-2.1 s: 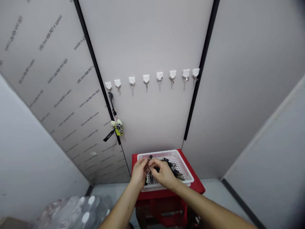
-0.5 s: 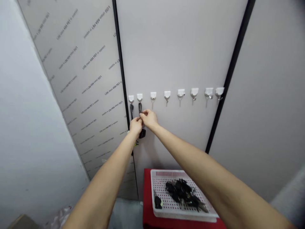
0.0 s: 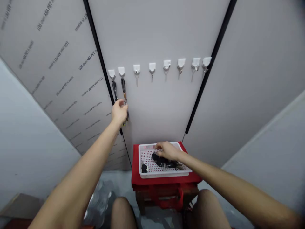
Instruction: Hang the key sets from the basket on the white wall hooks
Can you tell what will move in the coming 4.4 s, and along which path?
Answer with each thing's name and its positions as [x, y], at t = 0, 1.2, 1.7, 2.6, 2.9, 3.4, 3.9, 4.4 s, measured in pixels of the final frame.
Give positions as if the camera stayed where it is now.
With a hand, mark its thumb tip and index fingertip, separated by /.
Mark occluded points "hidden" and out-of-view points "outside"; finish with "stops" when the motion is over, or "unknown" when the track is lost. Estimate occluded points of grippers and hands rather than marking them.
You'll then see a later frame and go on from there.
bunch of small black-headed keys: hidden [162, 157] [161, 144] [140, 94] [136, 74] [137, 79] [137, 80] [138, 87]
left hand: [127, 106]/[126, 101] [151, 161]/[155, 157] [160, 156]/[162, 152] [136, 94]/[135, 92] [131, 74]/[131, 71] [133, 77]/[133, 76] [133, 79]/[133, 78] [134, 93]/[135, 90]
right hand: [158, 153]/[155, 150] [168, 155]/[161, 154] [165, 139]/[165, 139] [140, 88]/[140, 88] [138, 67]/[136, 66] [139, 71]/[137, 71] [138, 74]/[136, 73] [147, 88]/[144, 87]

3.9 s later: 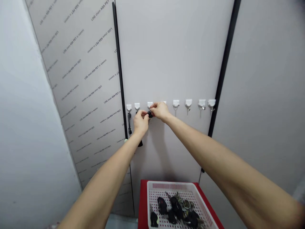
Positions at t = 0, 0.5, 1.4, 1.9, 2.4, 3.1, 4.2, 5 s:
bunch of brass keys on large ring: hidden hidden [178, 203] [180, 201] [182, 207] [175, 180] [166, 154] [162, 124]
left hand: [147, 116]/[148, 114] [147, 126]/[148, 124] [161, 208]/[163, 206] [178, 218]/[182, 211] [171, 215]/[172, 211] [175, 174]/[174, 171] [166, 143]/[163, 138] [163, 134]/[163, 125]
right hand: [152, 110]/[149, 110] [159, 123]/[156, 121] [184, 207]/[176, 199] [183, 208]/[182, 201] [181, 200]/[180, 201] [171, 168]/[173, 170] [168, 142]/[167, 145] [165, 113]/[165, 115]

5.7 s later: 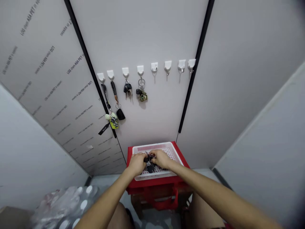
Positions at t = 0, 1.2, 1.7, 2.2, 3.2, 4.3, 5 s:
bunch of long black-headed keys: [150, 159] [156, 85] [154, 80] [155, 87] stops
black keys with red emblem: hidden [143, 160] [143, 160] [143, 160] [149, 143] [167, 86] [167, 86]
left hand: [144, 164]/[148, 159] [155, 83]/[153, 81] [151, 82]/[151, 79] [146, 120]/[146, 115] [150, 146]/[152, 144] [164, 101]/[159, 95] [143, 161]/[145, 158]
right hand: [153, 161]/[149, 157] [159, 74]/[158, 74] [157, 72]/[155, 71] [158, 102]/[155, 99] [148, 137]/[149, 139] [174, 83]/[172, 83] [151, 171]/[147, 168]

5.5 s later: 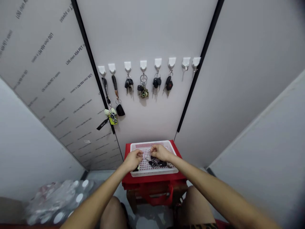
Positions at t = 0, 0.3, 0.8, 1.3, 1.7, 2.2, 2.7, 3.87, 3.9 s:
pair of black-headed keys on ring: [152, 160] [150, 151] [151, 142] [153, 138] [164, 125] [184, 78] [180, 86] stops
black keys with metal clip: [163, 163] [163, 163] [163, 163] [163, 163] [163, 163] [163, 163] [163, 163] [162, 155] [162, 154]
left hand: [142, 159]/[144, 155] [150, 159]/[151, 155] [148, 143]/[148, 144] [154, 133]/[154, 135] [164, 116]/[165, 118] [180, 105]/[178, 103] [168, 122]/[167, 120] [160, 159]/[160, 156] [160, 157]/[160, 155]
right hand: [152, 154]/[150, 154] [150, 144]/[151, 142] [156, 135]/[157, 133] [160, 132]/[159, 128] [168, 115]/[167, 118] [192, 62]/[190, 66] unknown

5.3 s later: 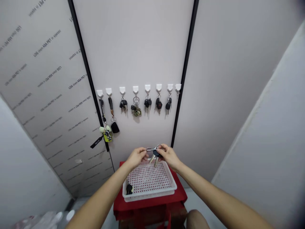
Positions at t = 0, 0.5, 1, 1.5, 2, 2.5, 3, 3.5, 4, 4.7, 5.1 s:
keychain with green charm and black strap: [106, 131] [106, 131] [106, 131] [106, 131] [106, 131] [106, 131] [106, 131] [106, 131] [105, 131] [124, 150] [132, 173]
black key fob with leather strap: [114, 123] [114, 123] [114, 123] [114, 123] [114, 123] [114, 123] [114, 123] [114, 123] [113, 123] [130, 147] [139, 168]
black keys with metal clip: [155, 153] [151, 158] [180, 111] [179, 108] [176, 109] stops
left hand: [148, 152]/[149, 154] [155, 146]/[158, 145] [167, 133]/[168, 128] [157, 138]/[158, 133] [146, 144]/[148, 140] [123, 131]/[113, 117] [121, 128]/[105, 112] [104, 118]/[95, 113] [103, 114]/[104, 117] [125, 134]/[125, 134] [136, 163]/[137, 163]
right hand: [156, 149]/[158, 149] [155, 151]/[153, 152] [180, 99]/[179, 103] [179, 97]/[178, 101] [180, 105]/[178, 107] [139, 133]/[143, 114] [133, 127]/[142, 104] [118, 122]/[116, 118] [108, 113]/[108, 113] [124, 136]/[122, 140] [141, 166]/[138, 170]

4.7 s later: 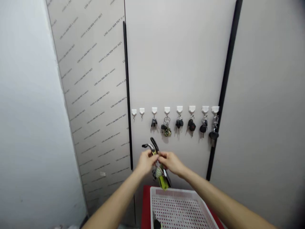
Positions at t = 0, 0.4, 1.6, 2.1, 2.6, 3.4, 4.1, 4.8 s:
keychain with green charm and black strap: [160, 174] [166, 207] [170, 216] stops
black key fob with leather strap: [165, 172] [173, 202] [183, 219] stops
bunch of small black-headed keys: [154, 124] [154, 124] [155, 121] [157, 117] [162, 136] [172, 172] [177, 204] [177, 204]
bunch of brass keys on large ring: [166, 129] [166, 129] [169, 127] [169, 119] [167, 121] [181, 175] [188, 207] [195, 213]
left hand: [158, 155]/[158, 156] [168, 193]/[170, 193] [157, 121]/[154, 122] [153, 116]/[154, 116] unknown
right hand: [157, 158]/[155, 161] [174, 199]/[171, 204] [172, 125]/[172, 129] [174, 110]/[171, 112] [172, 111]/[170, 113] [183, 154]/[182, 157] [190, 200]/[187, 204] [200, 126]/[199, 123]

